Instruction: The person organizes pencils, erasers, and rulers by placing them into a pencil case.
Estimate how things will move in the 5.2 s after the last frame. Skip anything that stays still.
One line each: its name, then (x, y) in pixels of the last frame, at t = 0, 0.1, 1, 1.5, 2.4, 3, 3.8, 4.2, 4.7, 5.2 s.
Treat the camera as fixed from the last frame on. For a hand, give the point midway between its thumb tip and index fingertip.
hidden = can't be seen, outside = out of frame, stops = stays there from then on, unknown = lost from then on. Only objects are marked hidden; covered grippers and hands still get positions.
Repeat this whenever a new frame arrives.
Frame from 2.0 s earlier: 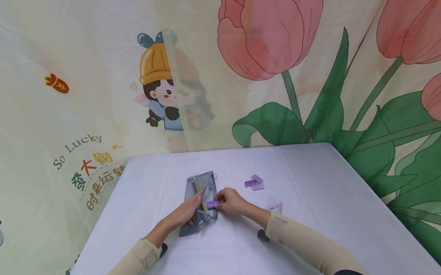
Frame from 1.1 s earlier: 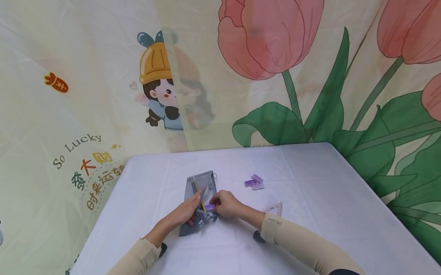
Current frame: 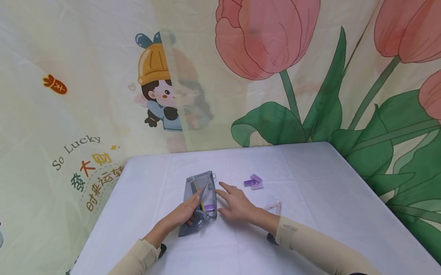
light purple eraser: (257, 186) (257, 186) (257, 186) (257, 186) (257, 186) (257, 186) (258, 187) (258, 187) (248, 185) (235, 186)
right hand: (214, 201) (213, 204) (228, 196) (241, 191) (256, 182) (256, 186) (258, 189) (258, 189) (249, 188) (235, 188)

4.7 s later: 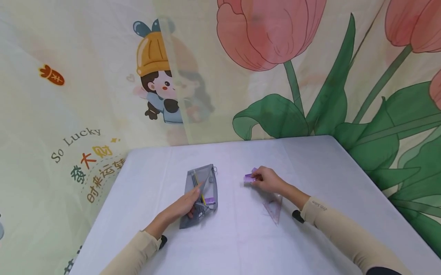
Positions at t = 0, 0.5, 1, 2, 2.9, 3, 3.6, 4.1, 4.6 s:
light purple eraser: (249, 180) (236, 181) (222, 186) (208, 193) stops
right hand: (250, 182) (236, 183) (223, 187) (208, 195) (206, 195) (206, 195) (212, 186) (213, 188) (222, 185)

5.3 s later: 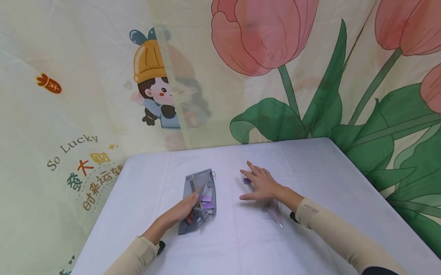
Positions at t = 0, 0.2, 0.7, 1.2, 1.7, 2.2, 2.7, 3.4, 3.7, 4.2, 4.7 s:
purple eraser: (256, 175) (256, 175) (256, 175) (256, 174) (256, 175) (257, 176) (258, 176) (249, 178) (238, 182) (222, 188) (210, 190)
right hand: (239, 185) (242, 183) (251, 178) (255, 178) (256, 178) (257, 178) (259, 177) (249, 180) (239, 183) (223, 189) (211, 192)

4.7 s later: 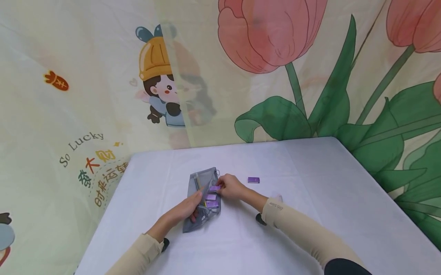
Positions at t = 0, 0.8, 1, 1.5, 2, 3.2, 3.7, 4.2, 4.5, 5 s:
right hand: (215, 190) (210, 192) (210, 192) (210, 187) (228, 181) (254, 175) (256, 176) (251, 183) stops

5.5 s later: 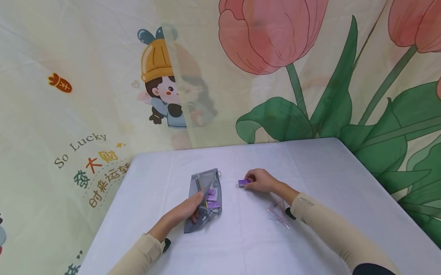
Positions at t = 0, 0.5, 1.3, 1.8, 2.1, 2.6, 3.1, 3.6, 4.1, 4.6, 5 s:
dark purple eraser: (244, 183) (225, 184) (214, 181) (208, 184) stops
right hand: (243, 185) (224, 187) (211, 186) (212, 188) (214, 190) (219, 183) (223, 189) (239, 188) (255, 193) (263, 206) (272, 211)

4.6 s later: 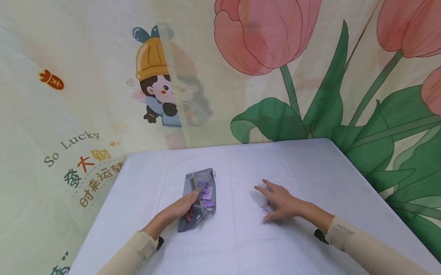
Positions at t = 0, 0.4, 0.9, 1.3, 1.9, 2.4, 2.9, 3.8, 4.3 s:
clear triangle ruler: (271, 210) (267, 206) (271, 206) (262, 209) (236, 196) (211, 190) (202, 192) (198, 199) hidden
right hand: (257, 205) (266, 210) (269, 212) (269, 212) (243, 193) (217, 187) (208, 187) (199, 198) (209, 197)

